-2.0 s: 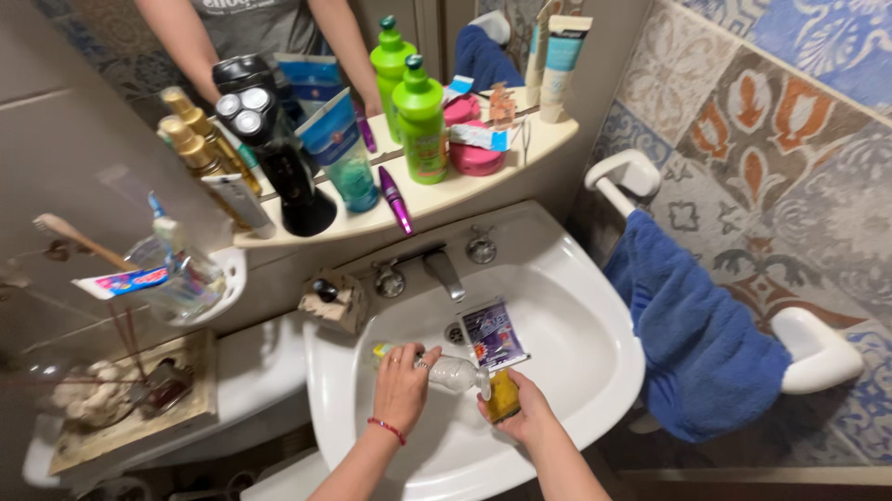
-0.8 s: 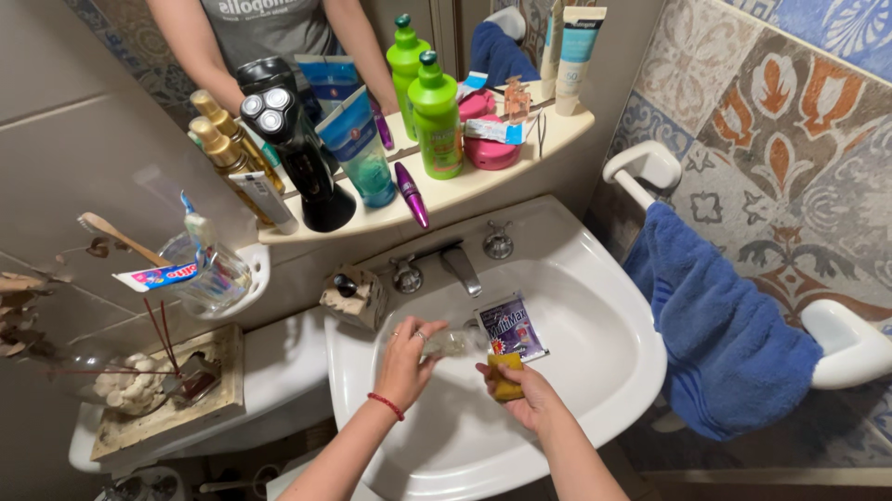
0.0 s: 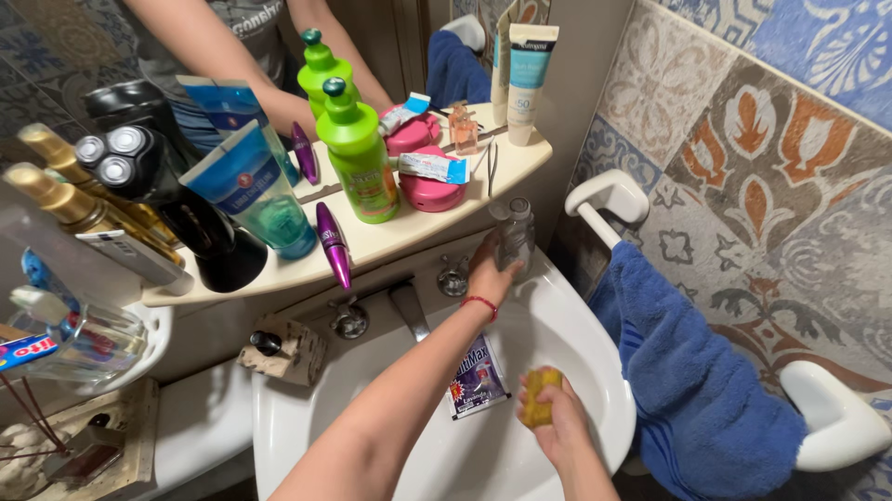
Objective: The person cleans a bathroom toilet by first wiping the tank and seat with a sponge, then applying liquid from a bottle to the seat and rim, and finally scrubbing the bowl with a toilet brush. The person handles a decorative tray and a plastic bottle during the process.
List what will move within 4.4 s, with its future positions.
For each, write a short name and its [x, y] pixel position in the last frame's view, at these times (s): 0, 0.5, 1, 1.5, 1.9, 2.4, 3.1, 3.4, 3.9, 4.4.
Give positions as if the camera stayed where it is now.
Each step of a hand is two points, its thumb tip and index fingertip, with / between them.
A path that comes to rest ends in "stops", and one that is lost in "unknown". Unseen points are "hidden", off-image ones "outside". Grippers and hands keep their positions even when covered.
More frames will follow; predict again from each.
clear plastic detergent bottle: [513, 244] [541, 315] [506, 265] stops
yellow sponge: [539, 395] [527, 354] [546, 341] [548, 355] [522, 381] [510, 386] [507, 379] [482, 356] [467, 366] [474, 415]
purple cleaner sachet: [477, 379] [477, 379] [477, 379] [477, 379] [479, 395] [482, 378] [432, 352] [419, 377] [395, 377] [428, 373]
left hand: [518, 263]/[498, 231] [496, 357]/[487, 310] [520, 285]/[499, 271] [508, 301]/[480, 277] [443, 371]/[427, 365] [447, 355]/[449, 355] [398, 360]/[400, 357] [381, 375]/[383, 373] [353, 380]/[358, 379] [384, 372]/[386, 370]
right hand: [541, 397]/[540, 373] [531, 352]/[519, 335] [541, 341]/[550, 305] [544, 354]/[552, 330] [514, 377]/[516, 364] [504, 381]/[503, 365] [504, 368]/[519, 370] [493, 361]/[488, 344] [474, 376]/[467, 363] [475, 425]/[476, 402]

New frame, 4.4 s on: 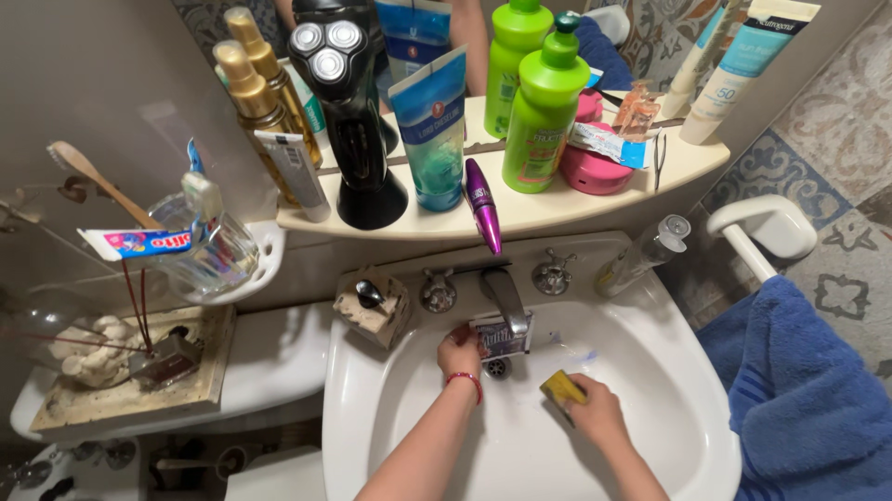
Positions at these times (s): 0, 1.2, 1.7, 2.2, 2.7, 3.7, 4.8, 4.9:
yellow sponge: [563, 391] outside outside [286, 447] [290, 354] [326, 324] [387, 337] [382, 338]
purple cleaner sachet: [500, 335] [565, 323] stops
decorative tray with vase and reed diffuser: [137, 370] [137, 370] [137, 370] [137, 370] [200, 380] [128, 448] [94, 420] [98, 417]
left hand: [474, 329]/[474, 327] outside outside [143, 472]/[163, 463] [199, 398]/[217, 405] [122, 469]/[134, 457] [72, 448]/[82, 438] [76, 449]/[87, 437]
right hand: [564, 401]/[565, 378] outside outside [295, 427]/[289, 434] [279, 359]/[302, 342] [326, 334]/[328, 314] [388, 354]/[393, 330] [379, 343]/[390, 325]

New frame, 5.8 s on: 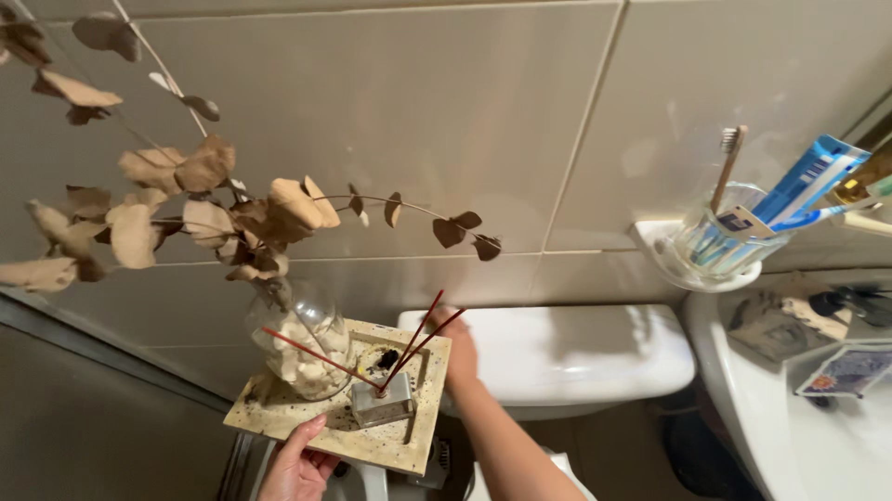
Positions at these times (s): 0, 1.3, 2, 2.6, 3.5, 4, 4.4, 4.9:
yellow sponge: hidden [612, 342] [478, 373] [653, 350] [483, 357] [509, 291] [395, 343] [591, 360]
decorative tray with vase and reed diffuser: [344, 397] [317, 406] [321, 413] [342, 416] [329, 412] [327, 423] [292, 435] [330, 424]
left hand: [313, 420]/[320, 413] [283, 434]/[292, 433] [313, 452]/[314, 424] [327, 439]/[329, 423] [332, 436]/[334, 424] [322, 452]/[325, 439] [286, 467]/[289, 454] [306, 458]/[309, 445]
right hand: [428, 330]/[427, 319] [613, 374]/[605, 340] [508, 396]/[476, 381] [643, 361]/[665, 344] [515, 377]/[510, 348] [515, 309]/[520, 287] [397, 349]/[388, 347] [606, 373]/[591, 372]

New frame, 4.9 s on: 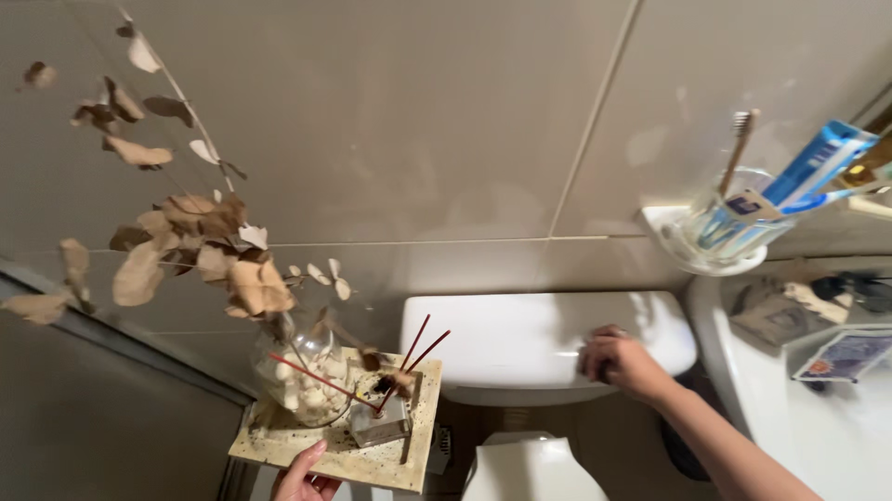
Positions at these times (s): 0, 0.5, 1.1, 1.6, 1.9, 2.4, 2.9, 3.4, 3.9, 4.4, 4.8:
yellow sponge: [596, 363] [658, 469] [654, 477] outside outside outside outside [463, 459] [512, 447] outside outside
decorative tray with vase and reed diffuser: [341, 419] [430, 408] [455, 381] [450, 360] [441, 356] stops
left hand: [318, 451]/[320, 439] [413, 440]/[411, 428] [446, 403]/[445, 400] [438, 390]/[448, 391] [430, 381]/[451, 391] [416, 440]/[419, 439] outside/[418, 486] [431, 489]/[444, 449] outside/[450, 452] outside/[451, 453] [429, 497]/[448, 451]
right hand: [611, 376]/[596, 375] [702, 478]/[666, 459] outside/[670, 459] outside/[672, 498] outside outside outside [461, 487]/[461, 457] [505, 468]/[511, 445] outside/[539, 498] outside

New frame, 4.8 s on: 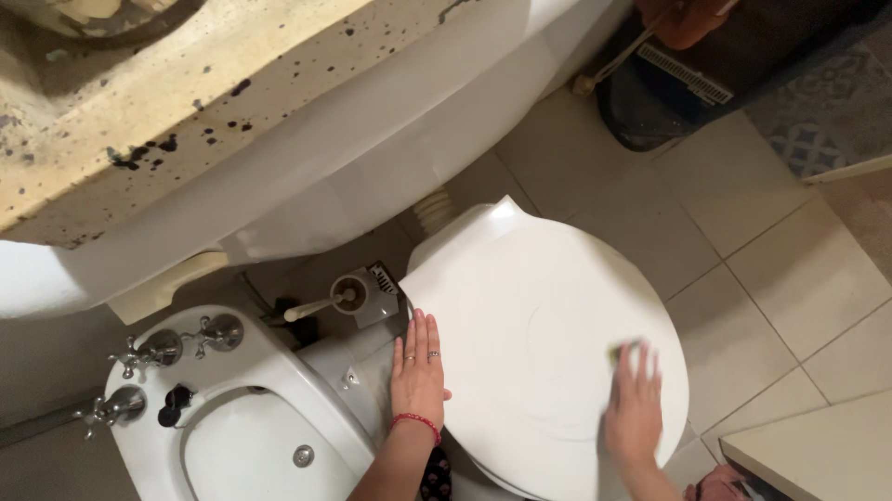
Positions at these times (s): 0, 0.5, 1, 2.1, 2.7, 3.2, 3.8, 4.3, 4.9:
yellow sponge: [627, 352] [503, 214] [498, 206] [486, 203] [418, 265] [525, 442] [607, 449] [523, 437] [585, 249]
left hand: [441, 392]/[427, 316] [447, 396]/[429, 319] [450, 394]/[431, 316] [427, 371]/[429, 320] [431, 396]/[406, 331] [423, 416]/[386, 374] [440, 407]/[432, 330] [435, 402]/[433, 329] [433, 418]/[390, 375]
right hand: [624, 399]/[623, 347] [512, 253]/[489, 214] [507, 229]/[494, 201] [493, 202]/[491, 198] [443, 300]/[409, 269] [582, 455]/[546, 419] [622, 476]/[596, 436] [536, 470]/[512, 441] [591, 283]/[574, 251]

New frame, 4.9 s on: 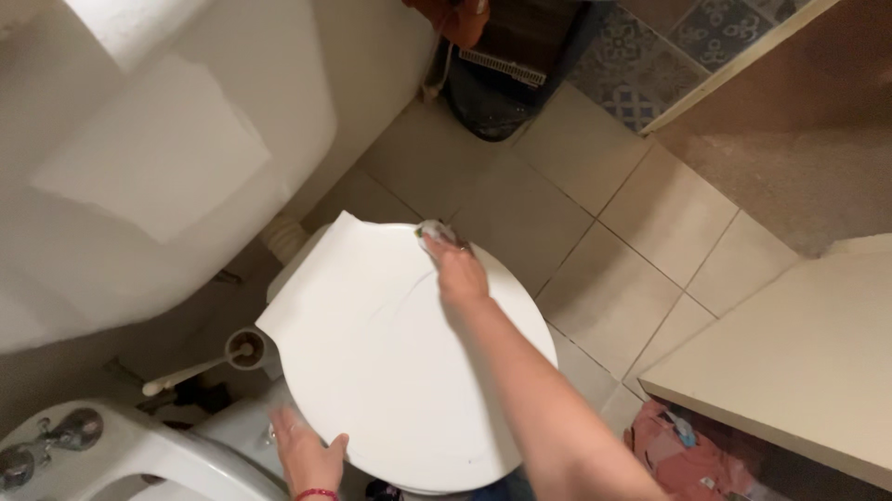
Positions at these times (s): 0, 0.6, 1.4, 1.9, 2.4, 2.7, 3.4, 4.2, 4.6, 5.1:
yellow sponge: [435, 234] [538, 486] [15, 155] [218, 70] [191, 39] [131, 202] [380, 109] [310, 332] [352, 272] [360, 281]
white toilet lid: [410, 355] [431, 356] hidden hidden hidden hidden outside outside outside outside
left hand: [344, 438]/[289, 410] [343, 432]/[344, 436] outside outside outside outside outside outside outside outside
right hand: [449, 262]/[427, 238] [573, 453]/[576, 438] [45, 153]/[79, 110] [198, 71]/[234, 53] [202, 34]/[216, 17] [97, 213]/[131, 166] [366, 114]/[386, 89] [306, 301]/[316, 313] [340, 262]/[360, 267] [377, 279]/[367, 279]

